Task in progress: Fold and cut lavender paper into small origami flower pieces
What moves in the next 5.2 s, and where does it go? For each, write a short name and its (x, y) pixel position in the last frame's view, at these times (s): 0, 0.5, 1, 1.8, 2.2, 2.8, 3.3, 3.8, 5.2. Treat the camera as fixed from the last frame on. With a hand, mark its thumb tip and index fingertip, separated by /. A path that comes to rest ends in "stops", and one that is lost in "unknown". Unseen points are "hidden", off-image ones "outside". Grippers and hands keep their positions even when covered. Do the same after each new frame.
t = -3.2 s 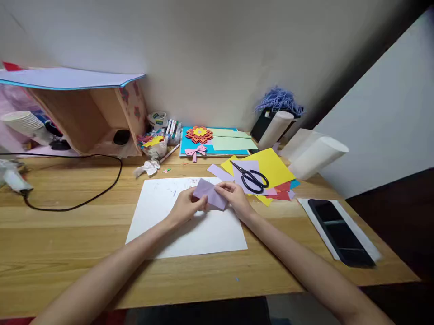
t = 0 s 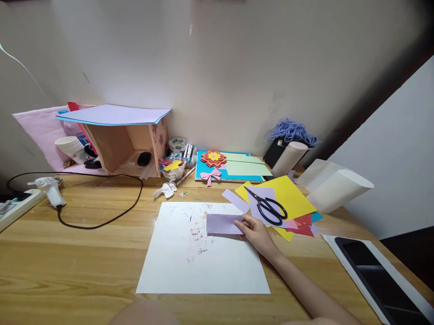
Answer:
creased lavender origami paper: (224, 224) (223, 224) (228, 224) (223, 216) (221, 214) (220, 213) (216, 216) (214, 216) (218, 216)
right hand: (235, 222)/(244, 229) (235, 221)/(242, 229) (230, 214)/(233, 223) (225, 216)/(228, 222) (222, 225)/(222, 220) (225, 217)/(224, 216) (233, 213)/(231, 200) (231, 226)/(222, 223) (224, 220)/(226, 225)

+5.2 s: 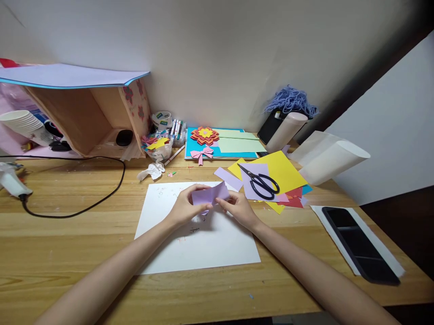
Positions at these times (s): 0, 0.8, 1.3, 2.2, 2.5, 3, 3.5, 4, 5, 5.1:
creased lavender origami paper: (210, 196) (212, 198) (211, 203) (212, 203) (212, 203) (214, 203) (216, 205) (211, 198) stops
left hand: (212, 202)/(209, 189) (212, 199)/(210, 203) (212, 199)/(211, 200) (210, 196)/(210, 200) (209, 195)/(210, 201) (211, 198)/(211, 204) (213, 201)/(204, 213) (207, 195)/(201, 208) stops
right hand: (216, 199)/(218, 203) (221, 194)/(225, 198) (219, 196)/(226, 199) (221, 193)/(225, 186) (221, 193)/(224, 187) (221, 191)/(223, 190) (221, 192)/(222, 190) (211, 208)/(210, 206) (212, 203)/(214, 210) (214, 199)/(216, 211)

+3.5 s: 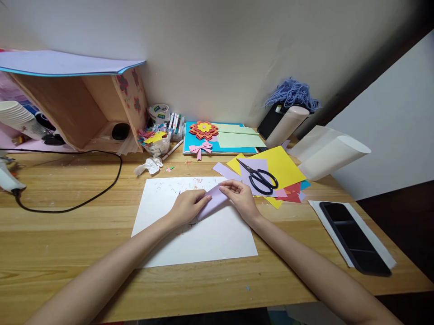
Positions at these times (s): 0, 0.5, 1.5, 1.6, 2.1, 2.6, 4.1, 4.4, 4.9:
creased lavender origami paper: (214, 200) (209, 193) (210, 194) (210, 194) (211, 194) (211, 194) (210, 187) stops
left hand: (211, 196)/(202, 207) (205, 190)/(199, 203) (207, 190)/(202, 203) (206, 190)/(202, 203) (207, 191)/(201, 203) (207, 191)/(201, 204) (214, 198)/(212, 199) (211, 197)/(206, 204) (212, 194)/(209, 202)
right hand: (219, 187)/(220, 185) (209, 203)/(208, 201) (210, 197)/(212, 204) (212, 194)/(214, 205) (219, 186)/(218, 202) (213, 202)/(215, 202) (218, 189)/(217, 189) (215, 191)/(215, 192) (216, 190)/(217, 194)

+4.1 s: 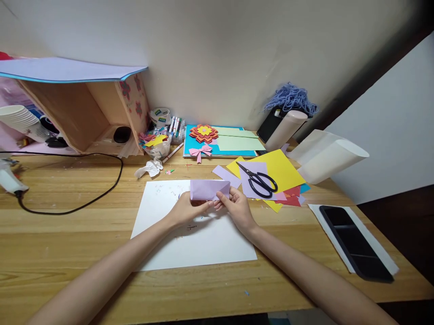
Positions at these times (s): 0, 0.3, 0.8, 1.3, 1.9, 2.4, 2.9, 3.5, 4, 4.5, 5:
creased lavender origami paper: (210, 190) (208, 192) (209, 191) (209, 193) (211, 190) (214, 187) (209, 194) (209, 195) (209, 195) (209, 196) (212, 200)
left hand: (213, 201)/(212, 203) (211, 200)/(206, 207) (211, 197)/(208, 205) (212, 200)/(208, 199) (205, 200)/(204, 190) (199, 188)/(200, 187) (209, 196)/(205, 194) (207, 192)/(204, 192) (204, 190)/(202, 190) (205, 193)/(203, 194) (209, 197)/(204, 208)
right hand: (217, 192)/(216, 192) (215, 194)/(214, 196) (215, 193)/(217, 197) (214, 196)/(215, 199) (215, 194)/(219, 201) (217, 191)/(221, 199) (216, 193)/(216, 195) (216, 192)/(217, 198) (215, 194)/(217, 199) (215, 195)/(220, 198) (213, 198)/(213, 198)

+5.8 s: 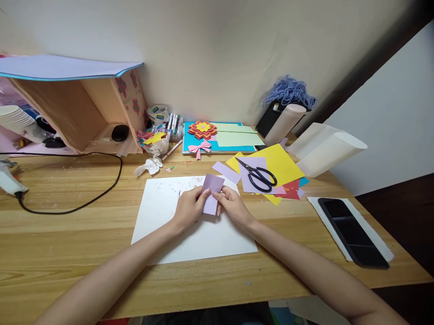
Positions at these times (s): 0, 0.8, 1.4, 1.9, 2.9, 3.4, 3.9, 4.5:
left hand: (209, 190)/(206, 203) (208, 188)/(205, 200) (210, 191)/(205, 203) (209, 190)/(203, 202) (212, 194)/(206, 205) (212, 194)/(208, 205) (212, 194)/(208, 204) (213, 198)/(204, 207)
right hand: (211, 192)/(208, 192) (208, 202)/(206, 192) (211, 216)/(208, 206) (212, 214)/(206, 202) (213, 206)/(212, 209) (216, 199)/(216, 203) (220, 192)/(221, 199) (225, 185)/(220, 181)

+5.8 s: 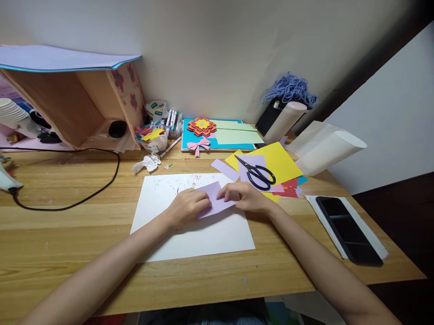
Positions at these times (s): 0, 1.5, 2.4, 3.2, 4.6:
creased lavender origami paper: (212, 199) (211, 190) stops
left hand: (205, 205)/(209, 207) (204, 199)/(199, 200) (207, 203)/(218, 200) (204, 210)/(210, 206) (206, 207)/(203, 208)
right hand: (232, 201)/(226, 204) (222, 193)/(230, 195) (221, 192)/(228, 194) (222, 191)/(227, 192) unknown

